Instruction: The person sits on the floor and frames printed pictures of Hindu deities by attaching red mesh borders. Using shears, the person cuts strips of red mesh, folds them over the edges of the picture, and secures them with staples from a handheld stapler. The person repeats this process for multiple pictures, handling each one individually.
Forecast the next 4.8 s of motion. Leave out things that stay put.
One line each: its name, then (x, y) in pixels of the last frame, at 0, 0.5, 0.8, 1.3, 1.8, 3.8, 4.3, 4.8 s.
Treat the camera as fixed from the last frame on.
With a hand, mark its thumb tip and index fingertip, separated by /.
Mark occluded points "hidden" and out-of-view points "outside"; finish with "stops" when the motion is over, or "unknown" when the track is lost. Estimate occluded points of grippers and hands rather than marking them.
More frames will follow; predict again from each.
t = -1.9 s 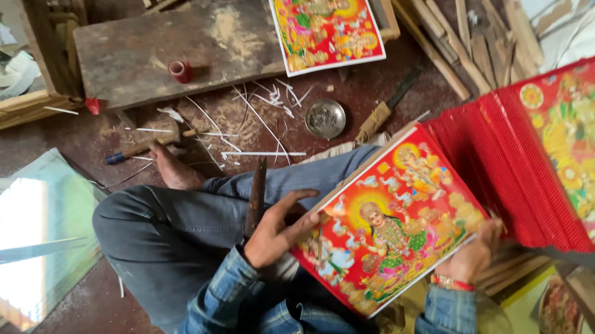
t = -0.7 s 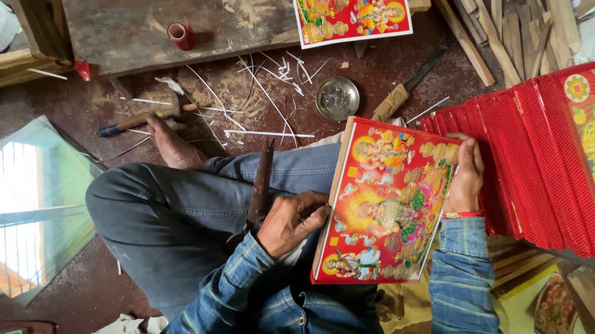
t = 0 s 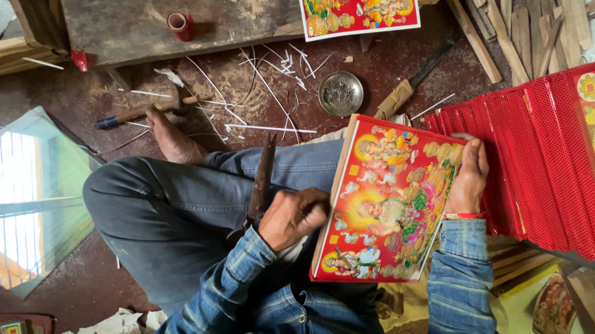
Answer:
red-bordered framed deity picture: (390, 201) (391, 203) (390, 199) (398, 203) (407, 202) (381, 233) stops
roll of red mesh tape: (180, 26) (180, 26) (180, 26) (180, 26) (180, 26) (287, 165) (342, 237) (342, 239)
left hand: (321, 212)/(326, 202) (328, 206)/(334, 211) (318, 187)/(331, 181) (343, 164)/(335, 132) (306, 174)/(314, 162) (276, 169)/(277, 160) (344, 259)/(342, 237) (343, 259)/(340, 239)
right hand: (480, 141)/(456, 139) (479, 141)/(455, 137) (480, 136)/(455, 132) (491, 229)/(474, 213) (501, 244)/(501, 235) (442, 209)/(440, 192) (368, 240)/(365, 208) (364, 242)/(366, 208)

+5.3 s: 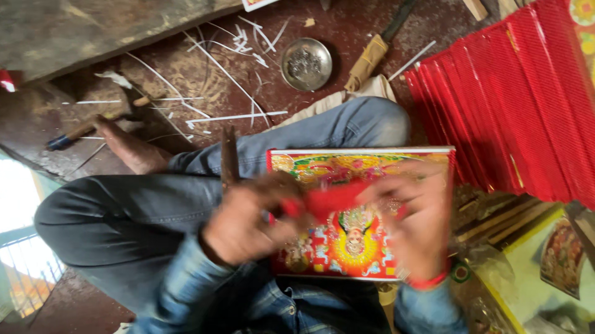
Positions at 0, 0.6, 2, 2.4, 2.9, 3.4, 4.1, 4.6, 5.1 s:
roll of red mesh tape: (290, 206) (268, 145) (267, 143) (268, 142) (257, 145) (254, 149) (250, 154) stops
left hand: (303, 225)/(295, 205) (275, 152)/(257, 154) (278, 150)/(257, 146) (276, 149)/(260, 143) (273, 151)/(258, 140) (279, 153)/(258, 144) (279, 157)/(251, 146) (279, 159)/(248, 150) (270, 160)/(249, 145)
right hand: (379, 192)/(410, 168) (473, 134)/(525, 122) (461, 140)/(526, 111) (462, 142)/(531, 110) (454, 150)/(516, 118) (456, 151)/(487, 139) (451, 146)/(470, 143) (451, 147)/(469, 146) (460, 159)/(500, 137)

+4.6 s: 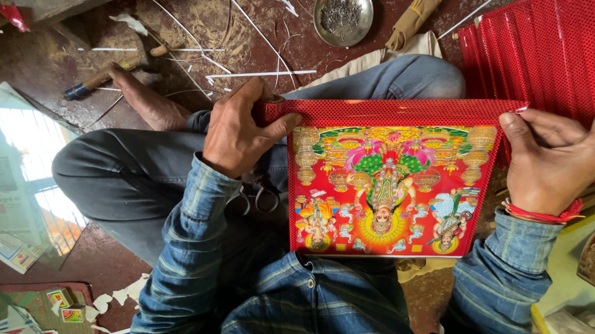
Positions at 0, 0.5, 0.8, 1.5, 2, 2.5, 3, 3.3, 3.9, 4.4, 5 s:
red-bordered framed deity picture: (387, 181) (387, 181) (387, 182) (392, 173) (408, 155) (408, 158) (406, 159) (406, 160) (411, 147) (413, 144) (405, 171)
roll of red mesh tape: (267, 112) (266, 111) (268, 106) (268, 103) (286, 126) (285, 134) (280, 136) (279, 139) (274, 136) (276, 130) (286, 109)
left hand: (299, 121)/(265, 109) (289, 122)/(267, 104) (290, 121)/(271, 106) (288, 117)/(274, 107) (304, 142)/(283, 132) (304, 145)/(279, 139) (303, 148)/(277, 143) (302, 148)/(272, 142) (293, 148)/(273, 141) (297, 144)/(271, 140) (302, 126)/(280, 119)
right hand: (505, 113)/(528, 112) (511, 129)/(569, 103) (503, 124)/outside (504, 106)/(551, 82) (515, 57)/(577, 22) (513, 51)/(582, 18) (430, 47)/(478, 3) (375, 54)/(393, 3) (303, 88)/(310, 52) outside (509, 103)/(545, 81)

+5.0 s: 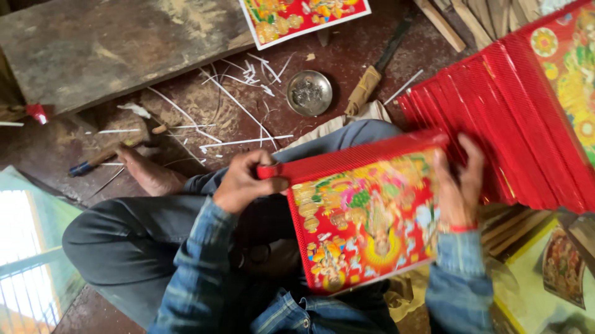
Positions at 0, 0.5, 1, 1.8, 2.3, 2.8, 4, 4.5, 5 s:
red-bordered framed deity picture: (370, 215) (375, 233) stops
roll of red mesh tape: (269, 172) (276, 174) (277, 175) (265, 179) (263, 181) (256, 186) (259, 189) (257, 191) (227, 113)
large rusty metal shears: (249, 237) (249, 237) (249, 237) (242, 225) (238, 219) (247, 225) (248, 237) (250, 235) (197, 241)
left hand: (283, 185)/(264, 180) (288, 188)/(273, 181) (283, 187)/(281, 174) (275, 189)/(258, 155) (241, 245)/(225, 239) (249, 263)/(228, 251) (220, 289)/(226, 256) (225, 272)/(229, 250) (189, 293)/(174, 262)
right hand: (438, 157)/(459, 139) (452, 177)/(462, 165) (349, 168)/(357, 130) (295, 189)/(271, 155) (260, 184)/(234, 159) (259, 195)/(220, 156) (261, 191)/(220, 153) (260, 193)/(219, 155) (228, 128)/(218, 82)

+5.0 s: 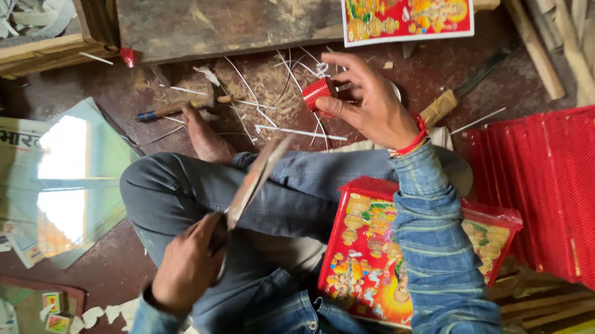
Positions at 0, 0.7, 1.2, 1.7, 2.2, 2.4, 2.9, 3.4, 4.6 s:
red-bordered framed deity picture: (409, 258) (409, 258) (409, 258) (408, 256) (399, 259) (379, 249) (380, 246) (373, 245) (390, 316)
roll of red mesh tape: (318, 94) (249, 22) (242, 22) stops
large rusty metal shears: (240, 202) (267, 219) (253, 210) (266, 207) stops
left hand: (227, 248)/(223, 215) (227, 249)/(221, 222) (275, 204)/(266, 174) (345, 184)/(352, 189) (338, 170)/(346, 183) (323, 162)/(333, 173) (360, 176)/(357, 176) (353, 174)/(355, 173) (316, 269)/(320, 257)
right hand: (320, 109)/(325, 60) (238, 34)/(245, 15) (370, 68)/(381, 18) (497, 257)/(530, 249) (484, 259)/(486, 254) (477, 259)/(479, 248) (490, 216)/(475, 211) (498, 227)/(488, 214) outside/(527, 333)

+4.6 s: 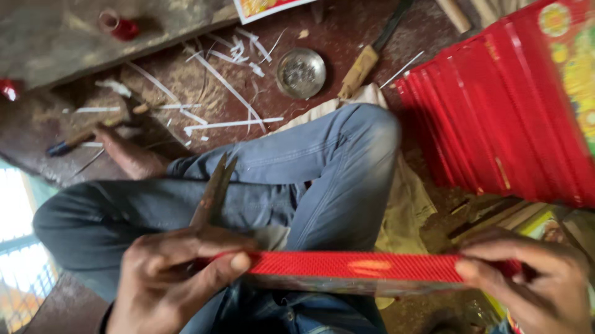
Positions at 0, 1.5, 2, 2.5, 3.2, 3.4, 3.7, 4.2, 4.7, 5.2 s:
red-bordered framed deity picture: (358, 274) (295, 279) (295, 275) (294, 270) (294, 272) (309, 261) (292, 269) (290, 271) (290, 271) (294, 276)
left hand: (243, 260)/(246, 246) (203, 284)/(206, 284) (207, 281)/(209, 279) (201, 271)/(175, 229) (173, 259)/(184, 234) (175, 278)/(169, 244) (232, 312)/(233, 282) (206, 298)/(202, 265) (218, 292)/(195, 278) (249, 306)/(253, 270)
right hand: (464, 261)/(463, 248) (270, 287)/(287, 262) (281, 268)/(300, 264) (292, 255)/(308, 256) (295, 259)/(310, 259) (300, 253)/(316, 256) (291, 255)/(308, 260) (289, 253)/(307, 257) (279, 257)/(297, 261) (283, 252)/(305, 257)

